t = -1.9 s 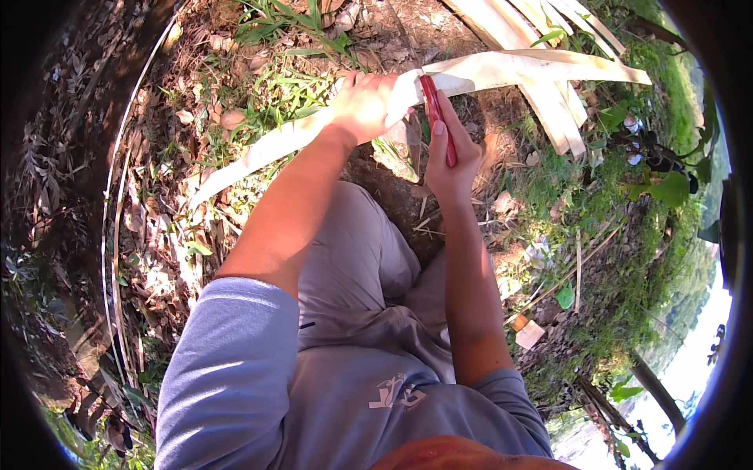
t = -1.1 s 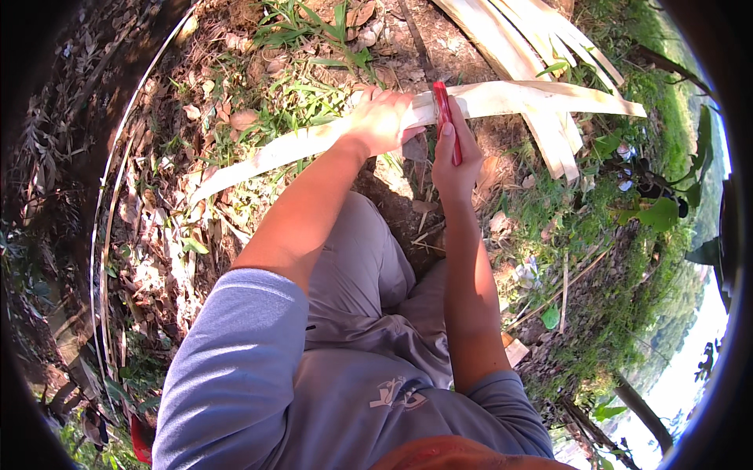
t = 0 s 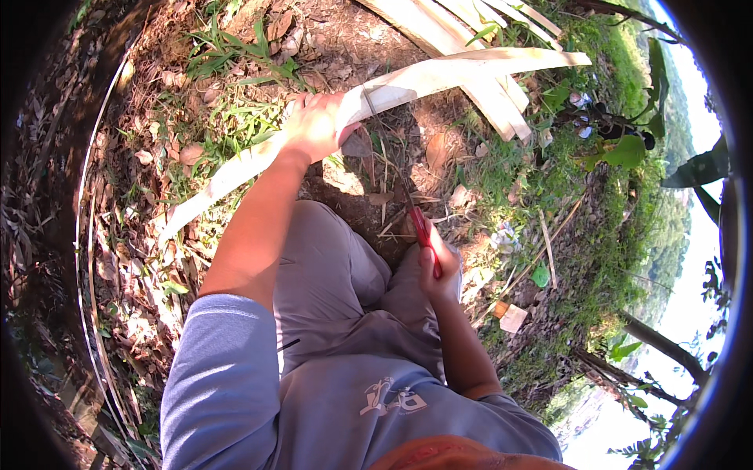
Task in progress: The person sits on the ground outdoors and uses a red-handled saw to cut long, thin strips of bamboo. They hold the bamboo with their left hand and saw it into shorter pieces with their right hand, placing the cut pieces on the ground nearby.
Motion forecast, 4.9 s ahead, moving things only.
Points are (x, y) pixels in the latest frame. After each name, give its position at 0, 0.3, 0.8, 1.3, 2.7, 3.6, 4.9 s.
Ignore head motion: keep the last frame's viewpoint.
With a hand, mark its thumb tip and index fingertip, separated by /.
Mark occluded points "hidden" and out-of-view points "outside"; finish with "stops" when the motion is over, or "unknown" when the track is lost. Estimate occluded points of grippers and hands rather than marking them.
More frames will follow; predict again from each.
red-handled saw: (409, 204) (421, 220) (390, 150) (392, 153) (426, 241) (421, 240) (383, 110)
right hand: (427, 248)/(431, 222) (433, 264)/(436, 239) (405, 197)/(407, 169) (407, 199)/(411, 171) (442, 289)/(444, 263) (433, 288)/(440, 261) (404, 157)/(406, 129)

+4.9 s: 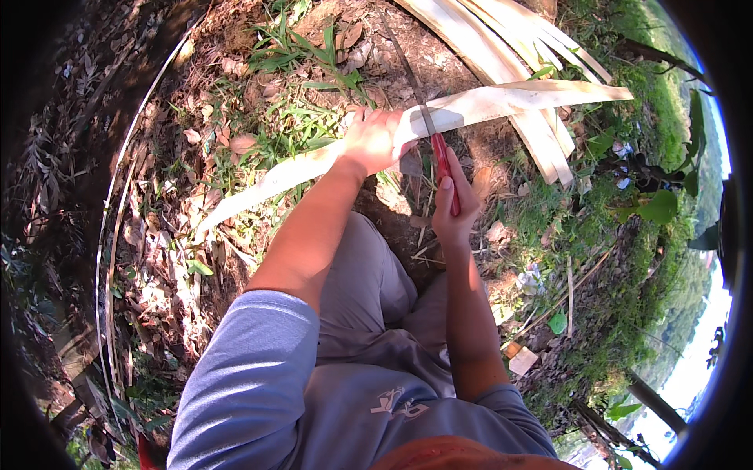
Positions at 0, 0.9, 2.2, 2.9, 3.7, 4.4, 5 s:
red-handled saw: (433, 133) (431, 150) (431, 135) (433, 123) (426, 109) (460, 228) (421, 98)
long pale bamboo strip: (409, 125) (401, 123) (389, 108) (408, 116) (406, 108) (397, 106) (404, 107)
left hand: (406, 144)/(398, 112) (402, 142)/(391, 110) (390, 136)/(379, 98) (399, 131)/(388, 125) (407, 120)/(392, 110) stops
right hand: (448, 181)/(453, 154) (447, 198)/(451, 172) (442, 172)/(448, 147) (426, 188)/(445, 148) (434, 152)/(442, 124) (464, 281)/(479, 252) (425, 146)/(436, 116)

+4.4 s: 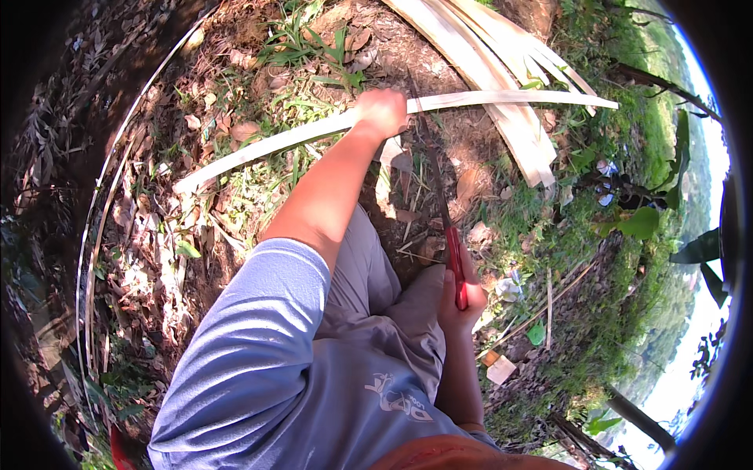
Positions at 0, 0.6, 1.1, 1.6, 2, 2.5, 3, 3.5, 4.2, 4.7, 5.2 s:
red-handled saw: (447, 219) (422, 99) (444, 220) (427, 159) (451, 237) (447, 227) (446, 245) (439, 201) (434, 187) (431, 136) (443, 220)
right hand: (448, 268)/(463, 241) (421, 141)/(434, 116) (445, 273)/(460, 248) (425, 203)/(439, 177) (450, 296)/(467, 272) (446, 289)/(461, 259) (443, 302)/(460, 272) (438, 250)/(454, 219) (432, 228)/(447, 202) (431, 181)/(445, 152) (441, 267)/(458, 237)

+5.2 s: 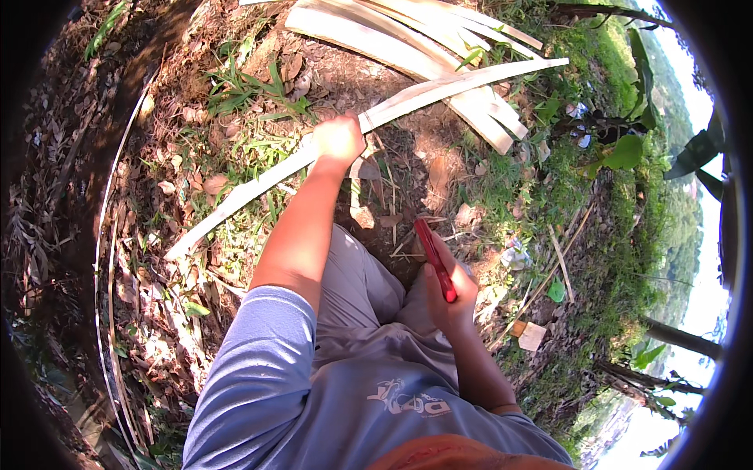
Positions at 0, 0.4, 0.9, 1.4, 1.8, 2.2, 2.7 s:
red-handled saw: (418, 219) (396, 166) (375, 141) (387, 144) (384, 131) (383, 136) (379, 141)
long pale bamboo strip: (360, 125) (360, 125) (361, 127) (360, 134) (359, 132) (364, 147) (366, 147)
left hand: (353, 133)/(346, 125) (352, 133)/(346, 128) (357, 137)/(346, 130) (355, 140)/(350, 133) (360, 143)/(347, 133) (372, 160)/(352, 133) (373, 163)/(352, 135)
right hand: (429, 264)/(437, 230) (411, 211)/(416, 181) (388, 183)/(392, 152) (397, 181)/(402, 155) (391, 170)/(397, 141) (394, 174)/(397, 150) (392, 177)/(394, 149)

